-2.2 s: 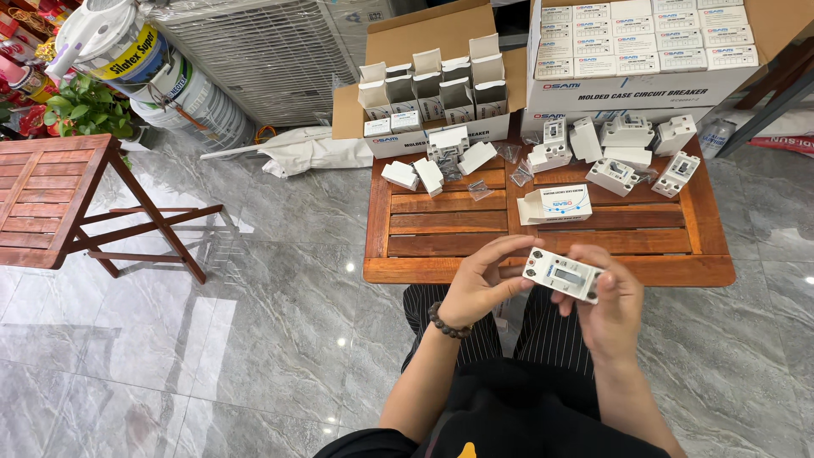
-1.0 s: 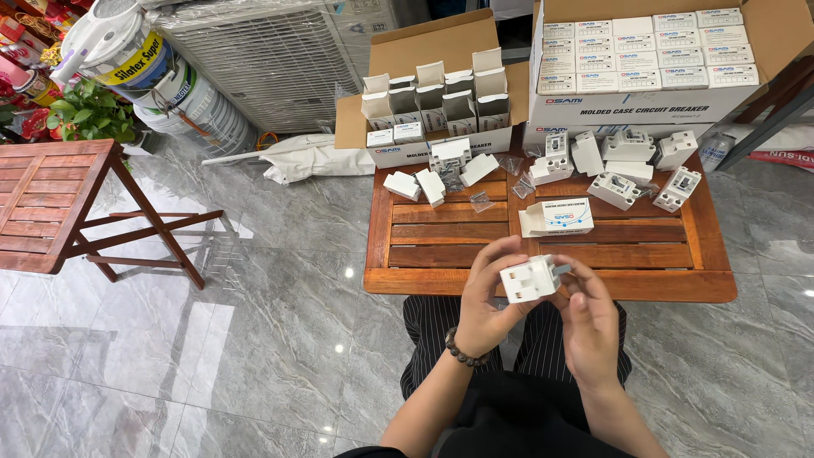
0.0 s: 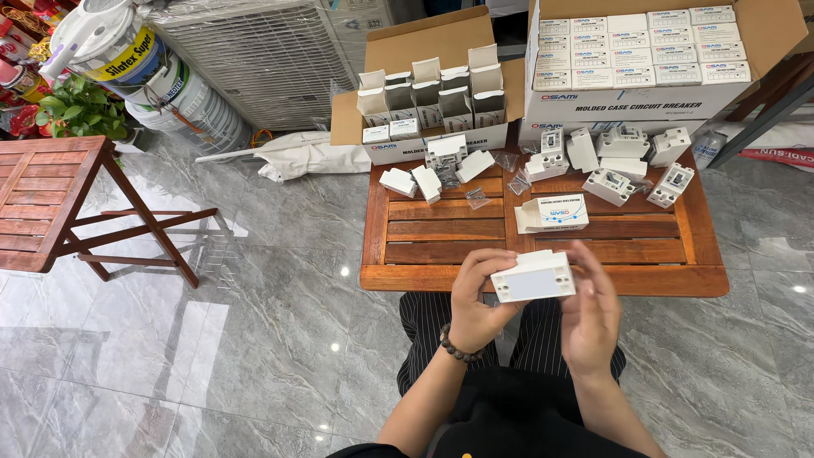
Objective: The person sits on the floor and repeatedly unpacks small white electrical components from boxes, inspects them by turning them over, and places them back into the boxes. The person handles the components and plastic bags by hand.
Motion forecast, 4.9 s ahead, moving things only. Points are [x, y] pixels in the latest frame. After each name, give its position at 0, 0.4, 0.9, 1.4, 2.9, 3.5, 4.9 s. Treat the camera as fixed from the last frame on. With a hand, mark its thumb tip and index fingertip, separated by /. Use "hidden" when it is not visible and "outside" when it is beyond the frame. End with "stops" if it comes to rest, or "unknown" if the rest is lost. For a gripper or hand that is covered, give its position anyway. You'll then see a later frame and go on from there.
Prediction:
white circuit breaker: [533, 277] [548, 284] [537, 285] [531, 281] [521, 273] [537, 283] [547, 291]
left hand: [533, 291]/[513, 265] [541, 295]/[528, 272] [545, 301]/[524, 265] [539, 297]/[523, 269] [517, 285]/[496, 236] [518, 293]/[512, 265] [521, 291]/[518, 275]
right hand: [596, 284]/[577, 247] [547, 280]/[562, 254] [567, 267]/[535, 257] [589, 281]/[555, 252] [561, 284]/[552, 261] [588, 272]/[566, 306] [581, 268]/[561, 298]

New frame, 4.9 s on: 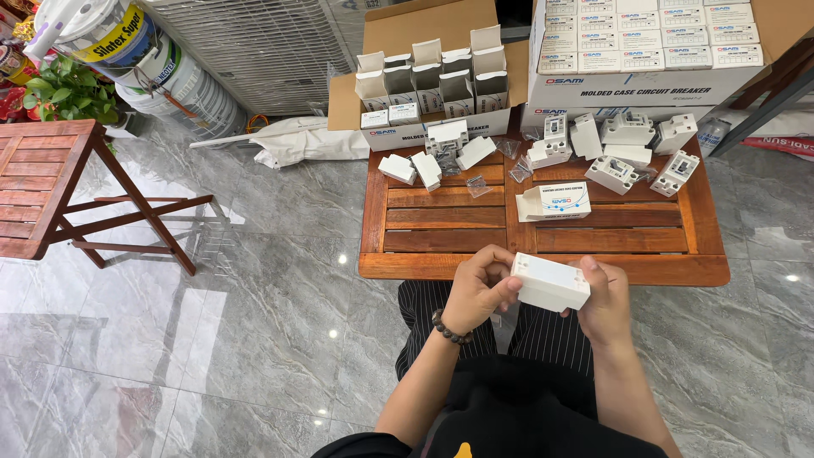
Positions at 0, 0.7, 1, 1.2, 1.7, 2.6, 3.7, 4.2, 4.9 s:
white circuit breaker: [549, 281] [537, 272] [538, 266] [507, 247] [500, 238] [538, 215] [521, 229] [522, 218] [536, 196]
small white printed product box: [558, 200] [558, 200] [558, 200] [558, 200] [542, 198] [530, 242] [523, 227] [526, 222] [541, 200]
left hand: [523, 281]/[520, 265] [515, 276]/[522, 234] [525, 291]/[524, 255] [501, 272]/[492, 237] [491, 265]/[481, 230] [524, 226]/[516, 206] [518, 237]/[515, 233] [510, 229]/[519, 217] [483, 220]/[481, 202]
right hand: [584, 258]/[563, 289] [569, 251]/[551, 290] [583, 228]/[544, 271] [553, 201]/[565, 203] [551, 217]/[547, 182] [498, 248]/[536, 212] [504, 249]/[528, 221] [510, 239]/[534, 220] [528, 221]/[547, 188]

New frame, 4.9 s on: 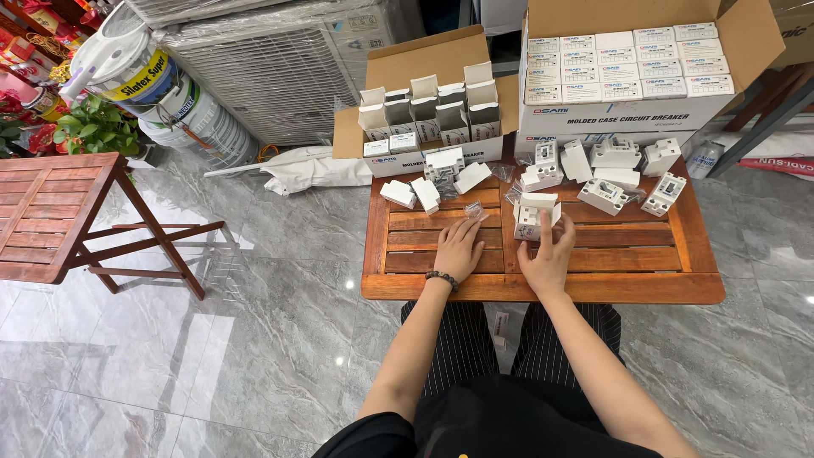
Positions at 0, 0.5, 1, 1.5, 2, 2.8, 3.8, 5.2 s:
small white printed product box: [535, 220] [535, 218] [535, 218] [535, 218] [535, 218] [535, 218] [535, 218] [547, 206]
small clear plastic bag of screws: [474, 211] [493, 245] [514, 256] [523, 273] [529, 283] [534, 286] [519, 272] hidden
left hand: [483, 241]/[481, 223] [486, 245]/[483, 234] [502, 260]/[493, 242] [533, 284]/[531, 259] [533, 278]/[533, 277] [532, 297]/[530, 295] [516, 269]/[510, 260] [545, 215]/[547, 213]
right hand: [526, 241]/[542, 209] [502, 262]/[502, 246] [534, 263]/[535, 258] [534, 278]/[541, 246] [537, 276]/[579, 220] [539, 272]/[529, 264] [527, 276]/[525, 264] [555, 213]/[558, 210]

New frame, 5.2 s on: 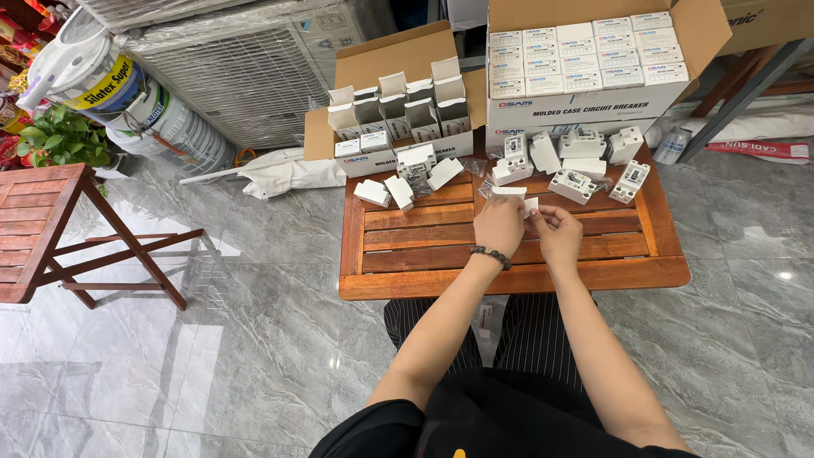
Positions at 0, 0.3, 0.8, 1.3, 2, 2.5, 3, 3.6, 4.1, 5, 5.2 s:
small white printed product box: [520, 204] [522, 203] [508, 211] [510, 211] [510, 217] [509, 217] [505, 219] [410, 120] [412, 137] hidden hidden
left hand: [520, 212]/[522, 211] [515, 209]/[516, 205] [480, 207]/[476, 196] [502, 207]/[501, 179] [499, 211]/[506, 198] [500, 213]/[508, 206] [470, 244]/[461, 217] [473, 249]/[470, 229] [469, 248]/[465, 229] stops
right hand: [529, 210]/[533, 207] [530, 209]/[533, 206] [528, 208]/[533, 202] [522, 208]/[531, 188] [521, 215]/[521, 204] [519, 215]/[521, 199] [496, 233]/[514, 204] [414, 131]/[423, 98] [413, 142]/[406, 129] [386, 154]/[377, 139] [384, 156]/[375, 142]

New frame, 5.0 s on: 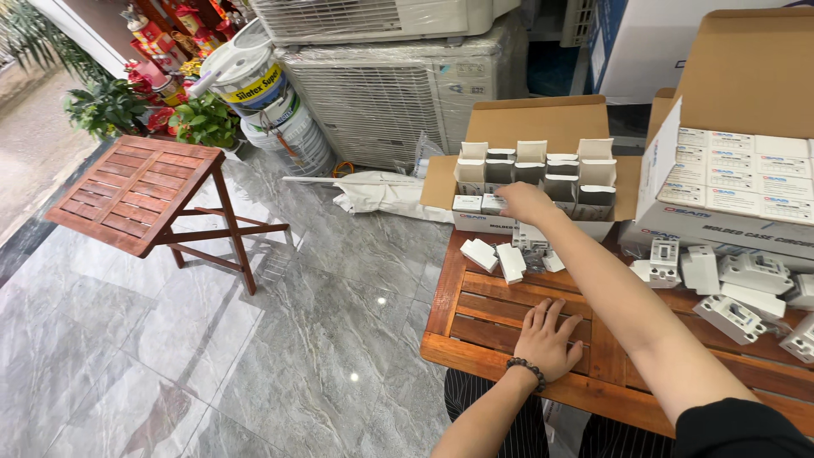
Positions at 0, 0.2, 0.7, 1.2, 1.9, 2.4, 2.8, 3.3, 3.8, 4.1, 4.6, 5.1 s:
small white printed product box: [563, 195] [563, 195] [563, 195] [563, 195] [563, 195] [556, 196] [563, 191] [630, 315] [651, 362] [657, 373] stops
white circuit breaker: [730, 318] [730, 318] [730, 318] [730, 318] [730, 318] [730, 318] [730, 318] [730, 318] [730, 318] [725, 333] [727, 347] [713, 396]
left hand: [580, 342]/[579, 316] [580, 341]/[578, 316] [581, 343]/[579, 318] [581, 345]/[580, 320] [581, 345]/[579, 319] [580, 346]/[578, 321] [580, 348]/[578, 322] [579, 356]/[578, 330] [571, 354]/[569, 331] [571, 354]/[569, 331] [569, 353]/[568, 330] [594, 337]/[590, 312]
right hand: [503, 213]/[496, 195] [500, 214]/[492, 197] [541, 212]/[532, 201] [539, 218]/[547, 209] [515, 216]/[524, 213] [553, 185]/[559, 173] [576, 162]/[578, 160] [671, 308]/[684, 284] [678, 366]/[695, 355] [714, 344]/[761, 326] [712, 354]/[748, 339] [713, 413]/[740, 368]

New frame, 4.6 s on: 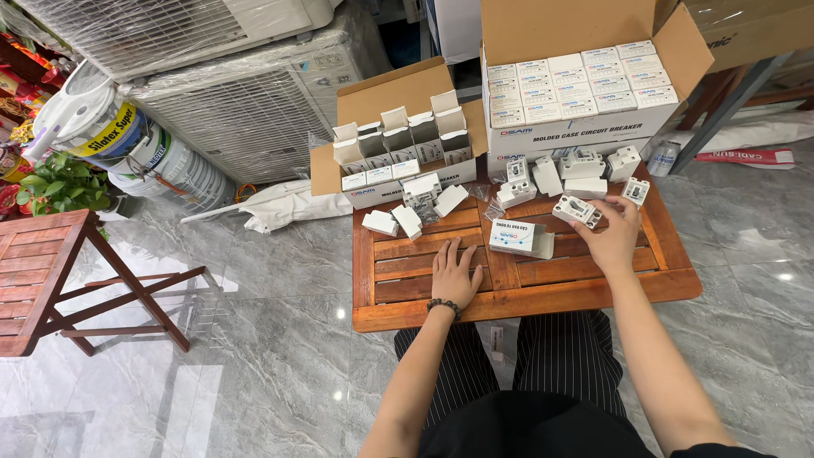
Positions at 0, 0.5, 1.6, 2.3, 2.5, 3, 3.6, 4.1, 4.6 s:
white circuit breaker: [577, 212] [562, 242] [526, 293] [525, 302] [522, 305] [534, 321] [514, 302] [514, 297] [524, 289]
left hand: [479, 265]/[474, 248] [482, 238]/[478, 222] [544, 322]/[522, 264] [511, 291]/[520, 287] [512, 298]/[511, 296] [526, 340]/[517, 295] [516, 314]/[500, 290] [504, 310]/[480, 272] [504, 312]/[487, 269]
right hand: [572, 223]/[590, 201] [566, 255]/[576, 217] [547, 274]/[516, 252] [537, 274]/[508, 254] [530, 278]/[505, 257] [558, 273]/[512, 296] [504, 302]/[517, 279] [517, 314]/[530, 265] [539, 308]/[547, 268]

